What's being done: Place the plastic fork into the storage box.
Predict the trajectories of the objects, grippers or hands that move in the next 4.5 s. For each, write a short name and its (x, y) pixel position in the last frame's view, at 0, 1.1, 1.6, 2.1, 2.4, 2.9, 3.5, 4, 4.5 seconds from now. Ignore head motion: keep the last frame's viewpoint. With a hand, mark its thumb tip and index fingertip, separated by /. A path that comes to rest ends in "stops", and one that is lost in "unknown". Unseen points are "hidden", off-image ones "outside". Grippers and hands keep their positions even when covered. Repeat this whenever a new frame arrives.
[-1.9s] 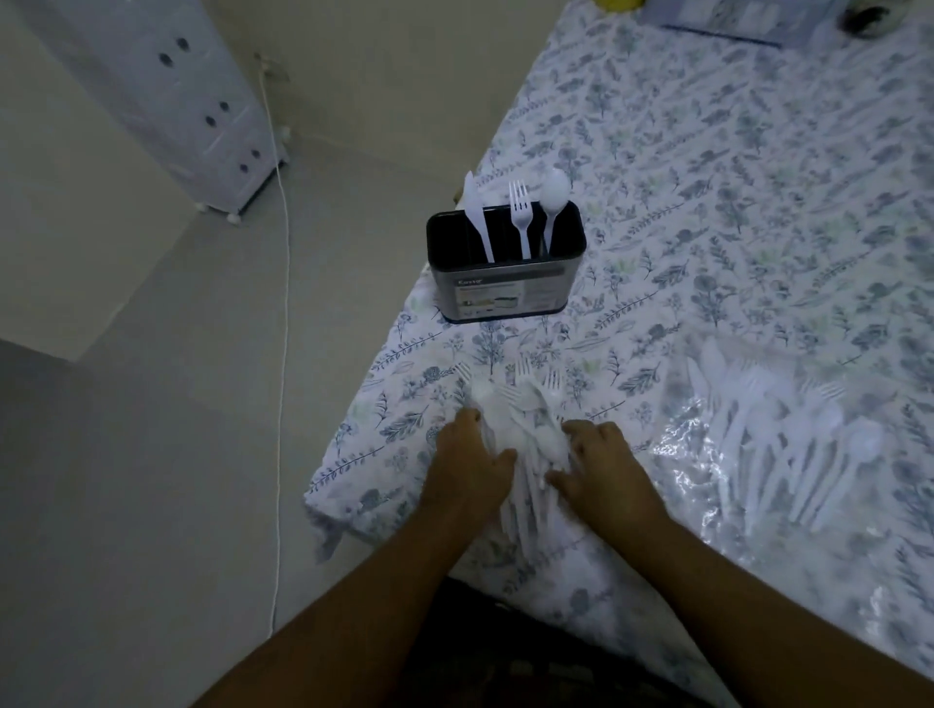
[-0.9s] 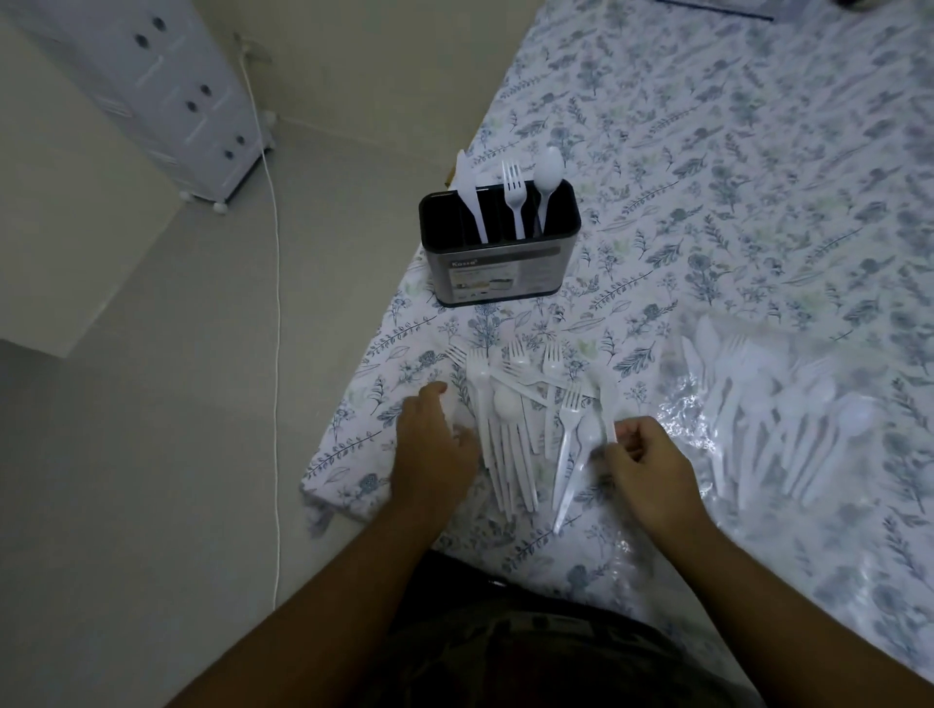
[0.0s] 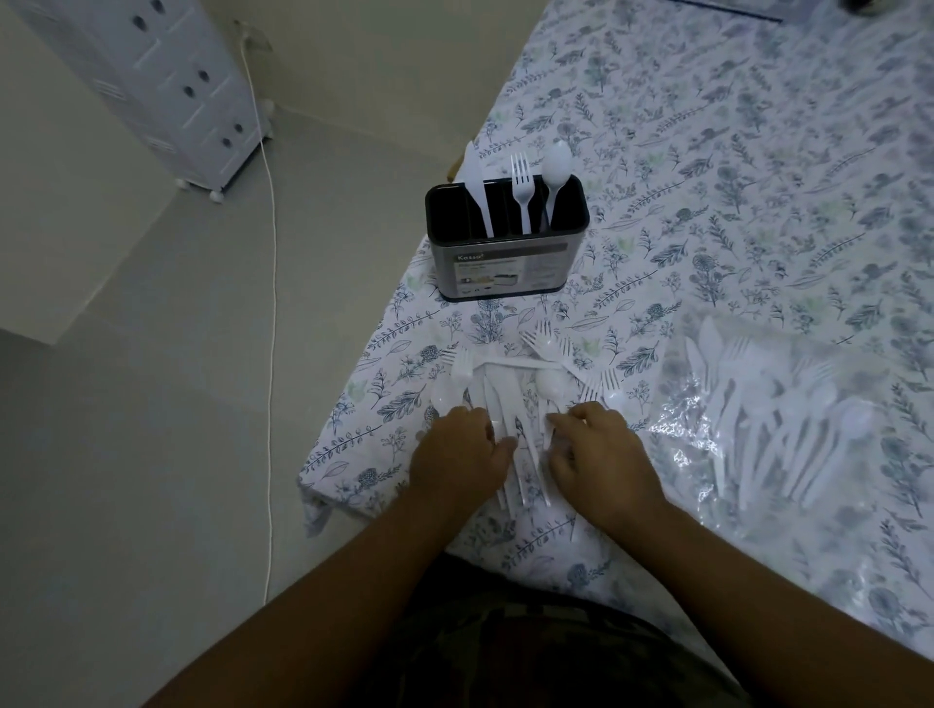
bunch of white plastic knives: (518, 423) (560, 443) (553, 425) (559, 441) (560, 446) (570, 450) (621, 463) (659, 463) (628, 443)
left hand: (515, 434)/(487, 440) (509, 443)/(487, 480) (530, 431)/(521, 458) (521, 445)/(494, 463) (527, 454)/(516, 481) (492, 434)/(476, 423) (615, 474)/(603, 473) (554, 477)/(560, 433) (517, 450)/(493, 394)
right hand: (562, 450)/(556, 428) (545, 461)/(537, 448) (543, 430)/(532, 426) (553, 464)/(543, 458) (541, 437)/(538, 463) (558, 457)/(552, 450) (614, 451)/(601, 448) (636, 456)/(634, 439) (621, 419)/(606, 427)

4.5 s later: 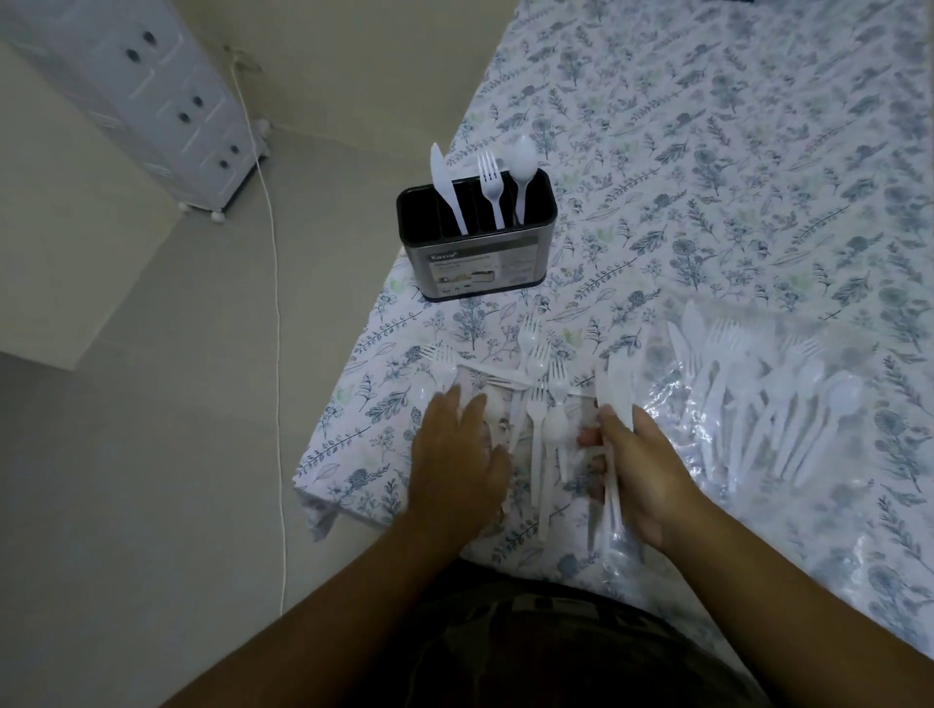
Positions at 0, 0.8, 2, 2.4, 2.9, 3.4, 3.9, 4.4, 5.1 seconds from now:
bunch of white plastic knives: (613, 431) (542, 406) (532, 421) (526, 415) (492, 254) (465, 153) (451, 203) (453, 190) (453, 190)
left hand: (501, 442)/(476, 389) (528, 402)/(553, 424) (523, 424)/(542, 419) (521, 422)/(531, 411) (478, 277)/(488, 257) (444, 166)/(456, 155) (423, 208)/(430, 215) (474, 406)/(452, 402) (468, 396)/(448, 404)
right hand: (602, 407)/(589, 415) (532, 402)/(510, 399) (531, 430)/(516, 416) (529, 428)/(516, 419) (489, 286)/(484, 274) (460, 172)/(464, 185) (476, 209)/(484, 223) (499, 378)/(500, 363) (497, 411)/(494, 396)

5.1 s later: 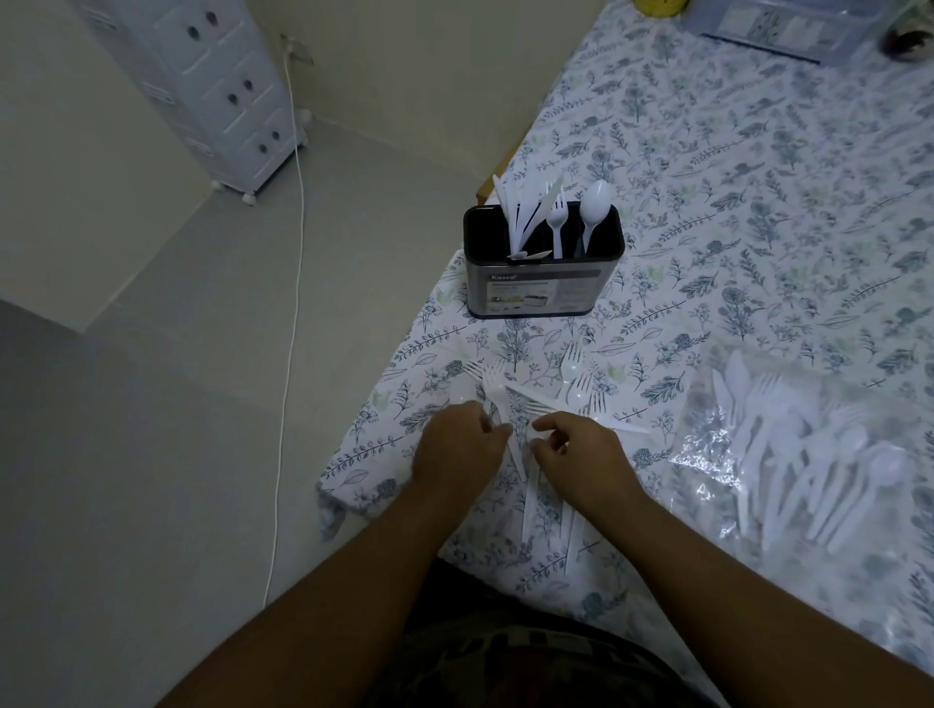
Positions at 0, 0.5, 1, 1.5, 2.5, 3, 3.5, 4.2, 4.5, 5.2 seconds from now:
bunch of white plastic forks: (547, 406) (547, 406) (547, 406) (525, 443) (628, 426) (628, 462) (642, 483) (645, 478) (659, 487) (659, 477)
left hand: (508, 418)/(486, 424) (494, 399)/(476, 394) (494, 393)/(475, 398) (526, 416)/(524, 431) (572, 412)/(584, 428) (604, 432)/(602, 447) (587, 477)/(571, 461) (621, 454)/(612, 463) (605, 421)/(588, 427) (646, 435)/(643, 454)
right hand: (536, 437)/(533, 422) (542, 441)/(536, 429) (538, 425)/(530, 414) (542, 404)/(519, 417) (620, 416)/(605, 436) (615, 454)/(609, 440) (619, 476)/(618, 465) (627, 475)/(622, 485) (634, 480)/(631, 478) (629, 466)/(644, 488)

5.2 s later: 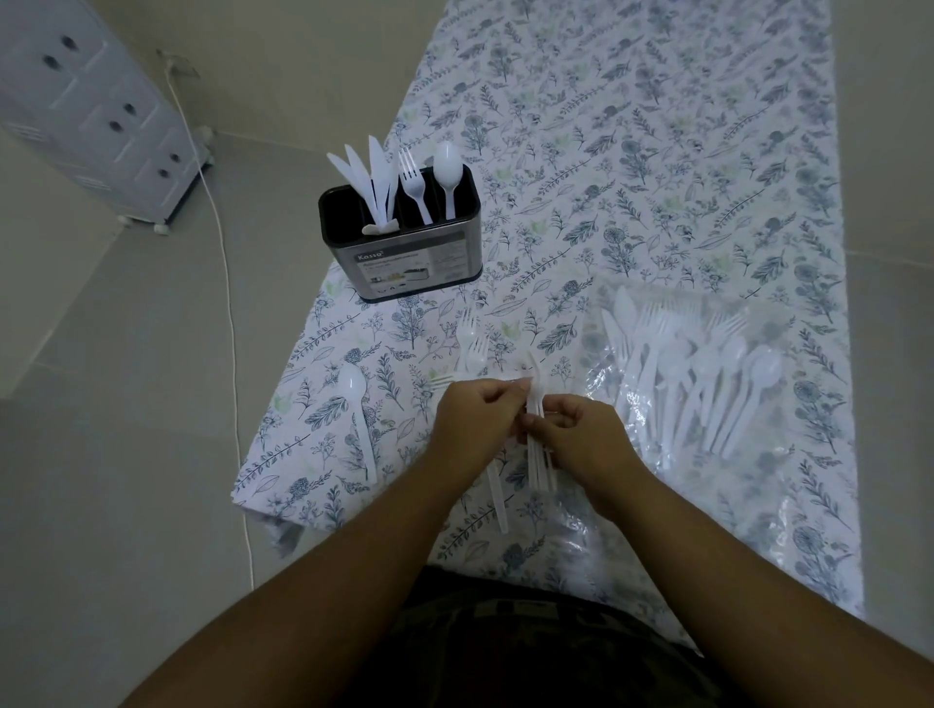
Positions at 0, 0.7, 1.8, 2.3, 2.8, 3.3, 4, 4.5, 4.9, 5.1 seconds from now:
bunch of white plastic forks: (536, 420) (493, 372) (527, 419) (524, 416) (513, 412) (508, 407) (510, 414) (525, 407) (517, 405) (511, 402)
left hand: (528, 383)/(532, 402) (457, 384)/(459, 381) (482, 360)/(469, 352) (467, 364)/(457, 369) (492, 394)/(499, 395) (482, 394)/(484, 385) (475, 381)/(467, 404) (451, 362)/(451, 343) (490, 402)/(500, 374) (484, 393)/(491, 356)
right hand: (520, 416)/(540, 435) (504, 386)/(502, 374) (516, 429)/(516, 419) (511, 420)/(511, 414) (504, 409)/(509, 397) (490, 402)/(494, 387) (497, 414)/(495, 413) (515, 404)/(510, 396) (511, 397)/(498, 387) (505, 399)/(490, 391)

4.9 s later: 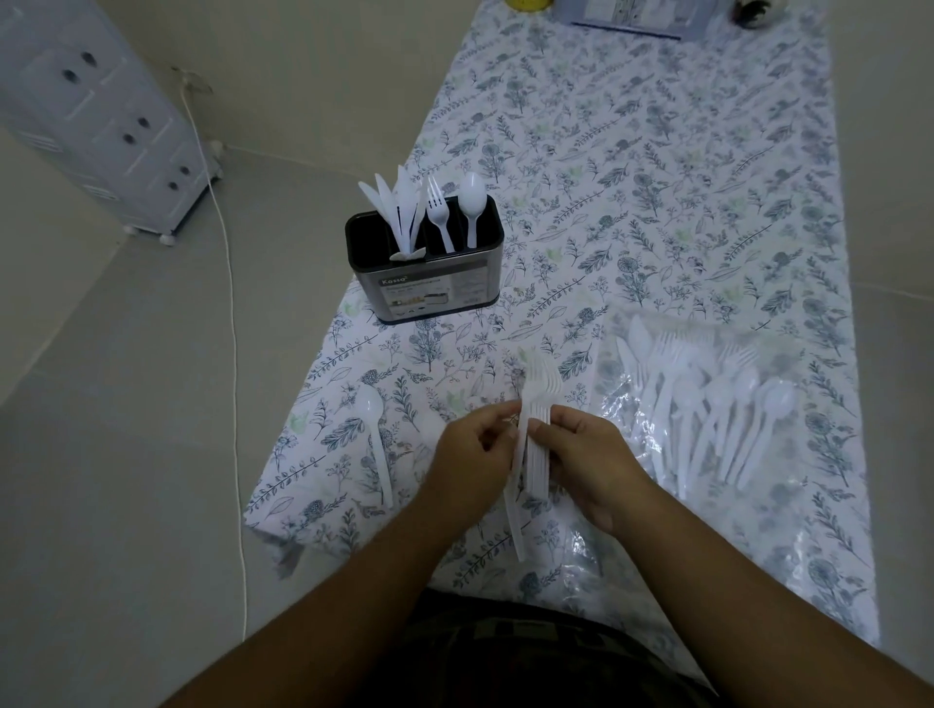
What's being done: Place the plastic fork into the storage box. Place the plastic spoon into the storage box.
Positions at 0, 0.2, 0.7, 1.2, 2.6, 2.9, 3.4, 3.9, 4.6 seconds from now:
bunch of white plastic forks: (537, 432) (531, 429) (526, 427) (513, 425) (449, 208) (441, 210) stops
bunch of white plastic spoons: (450, 476) (450, 476) (450, 476) (450, 476) (450, 476) (450, 476) (450, 476) (450, 476) (500, 436)
left hand: (511, 428)/(521, 400) (506, 419)/(512, 383) (517, 414)/(513, 390) (512, 416)/(499, 393) (441, 223)/(432, 229) (431, 208)/(416, 197) (389, 380)/(389, 385) (386, 428)/(381, 422) (443, 428)/(424, 426)
right hand: (531, 424)/(518, 414) (526, 426)/(510, 417) (524, 401)/(508, 421) (517, 430)/(501, 431) (464, 231)/(450, 231) (462, 214)/(461, 216) (457, 379)/(455, 375) (437, 438)/(442, 427) (508, 427)/(498, 410)

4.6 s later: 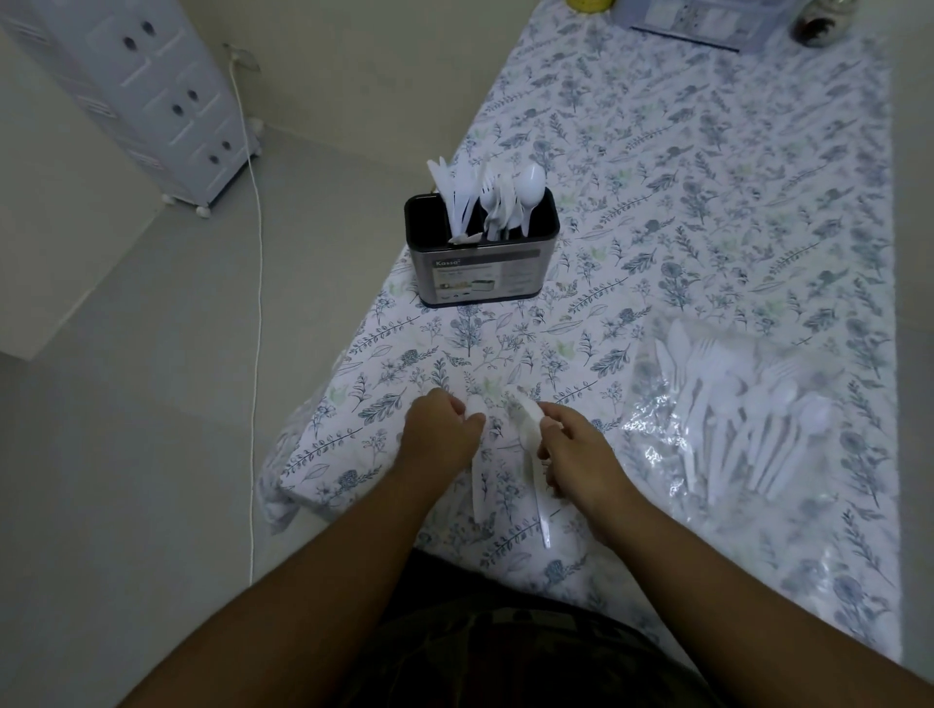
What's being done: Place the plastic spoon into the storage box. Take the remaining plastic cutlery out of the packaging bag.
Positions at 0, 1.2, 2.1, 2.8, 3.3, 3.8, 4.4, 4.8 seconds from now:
bunch of white plastic spoons: (531, 426) (560, 449) (560, 412) (557, 123) (544, 187) (534, 195) stops
clear plastic bag of cutlery: (733, 444) (733, 444) (733, 444) (733, 444) (733, 444) (733, 444) (737, 465) (724, 435)
left hand: (479, 411)/(460, 408) (540, 435)/(528, 436) (561, 397)/(557, 381) (551, 109)/(546, 80) (533, 173)/(532, 166) (596, 290)/(601, 275) (613, 538)/(646, 519) (579, 466)/(597, 447)
right hand: (547, 415)/(537, 398) (561, 453)/(551, 427) (572, 408)/(569, 379) (568, 129)/(576, 101) (555, 187)/(561, 179) (614, 283)/(602, 281) (695, 574)/(691, 556) (633, 549)/(631, 535)

